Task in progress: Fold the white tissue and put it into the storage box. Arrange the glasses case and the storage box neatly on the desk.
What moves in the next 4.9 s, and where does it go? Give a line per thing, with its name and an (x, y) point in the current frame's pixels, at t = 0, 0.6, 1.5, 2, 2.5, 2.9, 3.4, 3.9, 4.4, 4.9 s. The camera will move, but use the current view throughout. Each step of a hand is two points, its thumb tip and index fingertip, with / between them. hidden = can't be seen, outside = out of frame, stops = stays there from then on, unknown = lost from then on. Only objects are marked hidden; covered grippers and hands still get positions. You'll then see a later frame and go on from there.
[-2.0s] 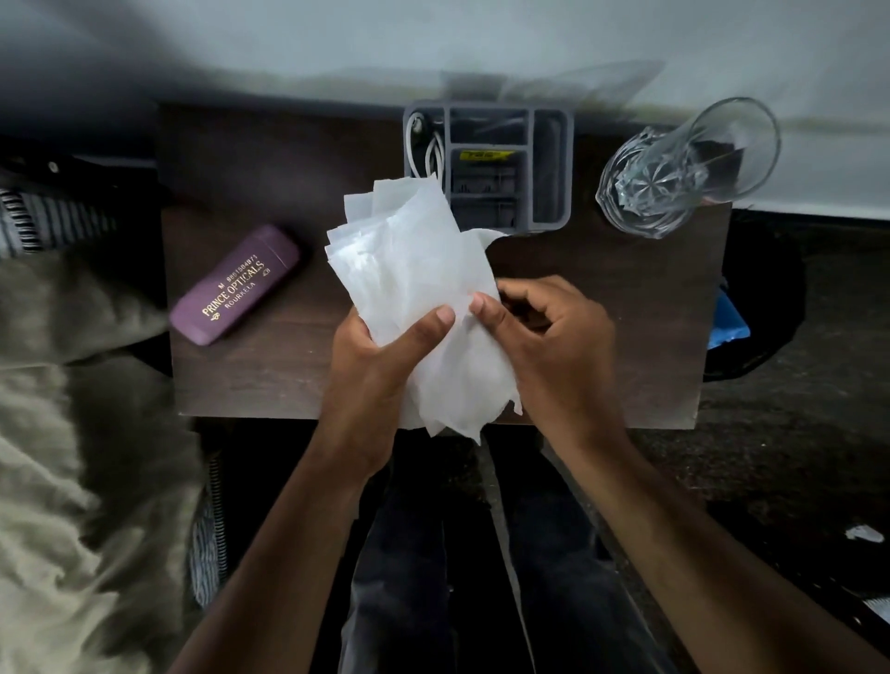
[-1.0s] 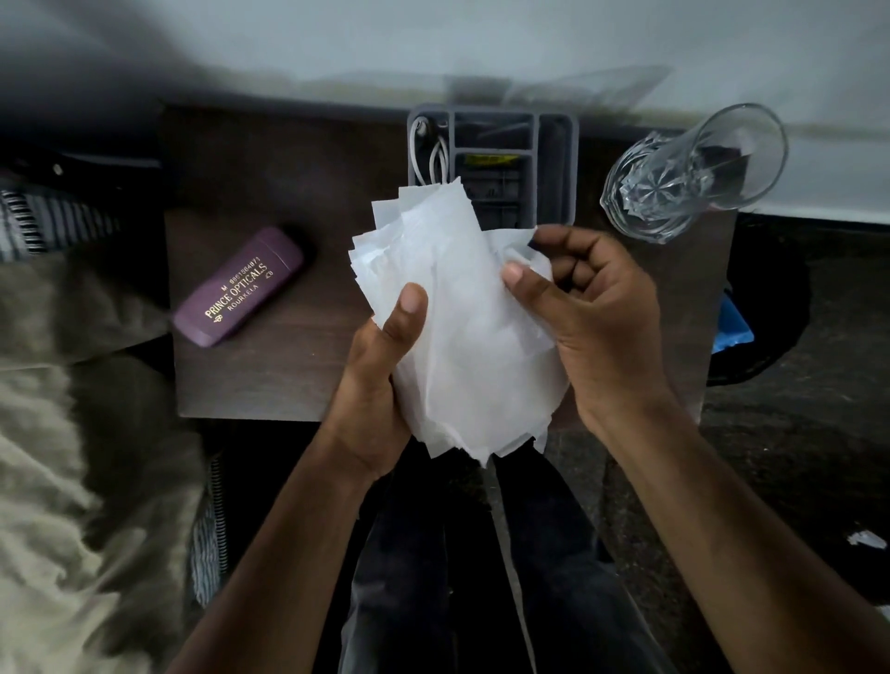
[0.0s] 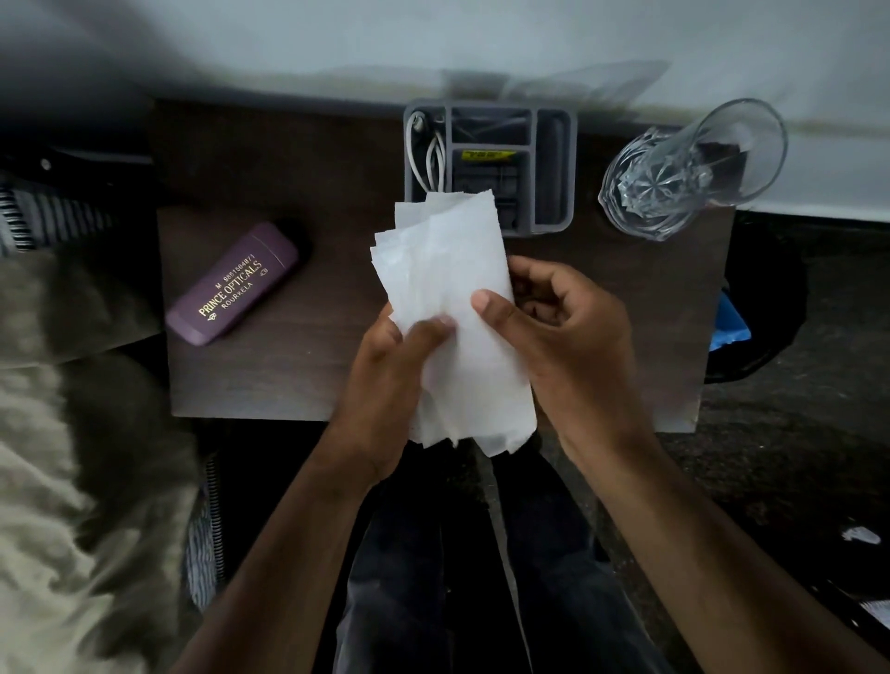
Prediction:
white tissue stack: (456, 320) (468, 308) (743, 53) (663, 56) (619, 76) (619, 142) (605, 158) (601, 148) stops
purple glasses case: (231, 283) (231, 283) (231, 283) (231, 283) (231, 283) (231, 283) (231, 283) (231, 283) (227, 282) (254, 274)
left hand: (448, 317)/(454, 290) (461, 304)/(475, 276) (609, 174)/(577, 138) (556, 84)/(569, 129) (532, 52)/(557, 82) (479, 76)/(503, 92) (418, 164)/(392, 136) (408, 209)/(360, 182) (172, 394)/(161, 370) (186, 343)/(204, 322)
right hand: (483, 294)/(504, 267) (497, 332)/(497, 289) (613, 144)/(639, 138) (584, 141)/(590, 153) (558, 166)/(585, 151) (575, 178)/(591, 168) (571, 181)/(602, 172) (555, 245)/(565, 224) (295, 285)/(262, 238) (282, 250)/(294, 211)

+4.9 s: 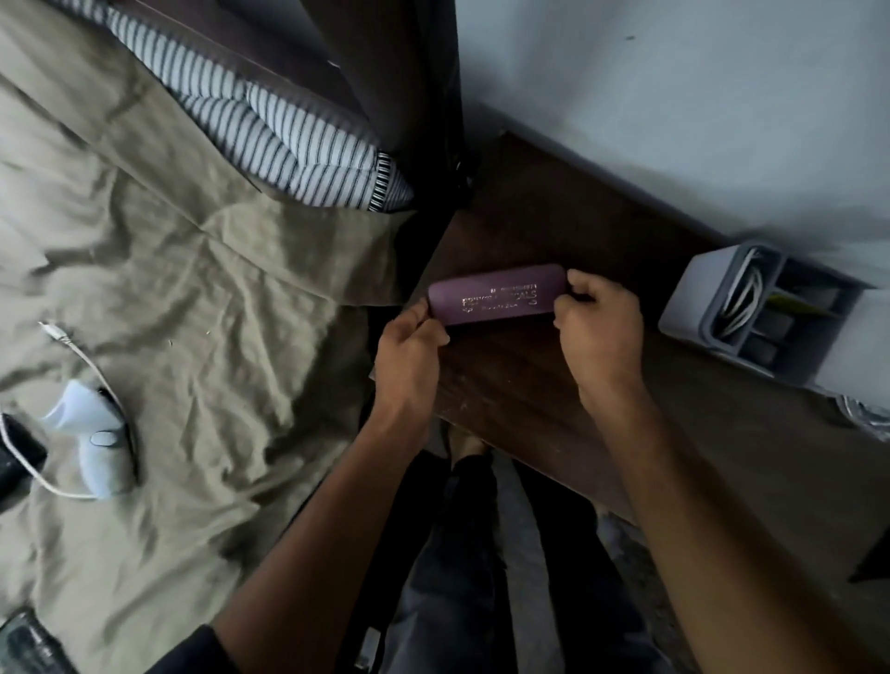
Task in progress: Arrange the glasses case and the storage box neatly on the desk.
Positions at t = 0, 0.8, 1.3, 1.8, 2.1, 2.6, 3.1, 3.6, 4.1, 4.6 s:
white tissue stack: (859, 347) (859, 347) (859, 347) (859, 347) (859, 347) outside outside outside stops
purple glasses case: (496, 295) (576, 246) (595, 240) (607, 243) stops
left hand: (440, 333)/(451, 320) (510, 252)/(510, 217) (552, 261)/(541, 215) (573, 276)/(572, 197) (648, 376)/(677, 298) (683, 391)/(680, 295) (691, 390)/(670, 303) (681, 384)/(664, 321) (699, 387)/(716, 305) (664, 375)/(658, 314)
right hand: (556, 296)/(569, 265) (621, 300)/(659, 263) (618, 288)/(673, 259) (652, 294)/(667, 265) (788, 458)/(800, 427) (795, 411)/(812, 366) (784, 426)/(806, 374) outside/(884, 452) (888, 425)/(863, 423) (844, 449)/(850, 446)

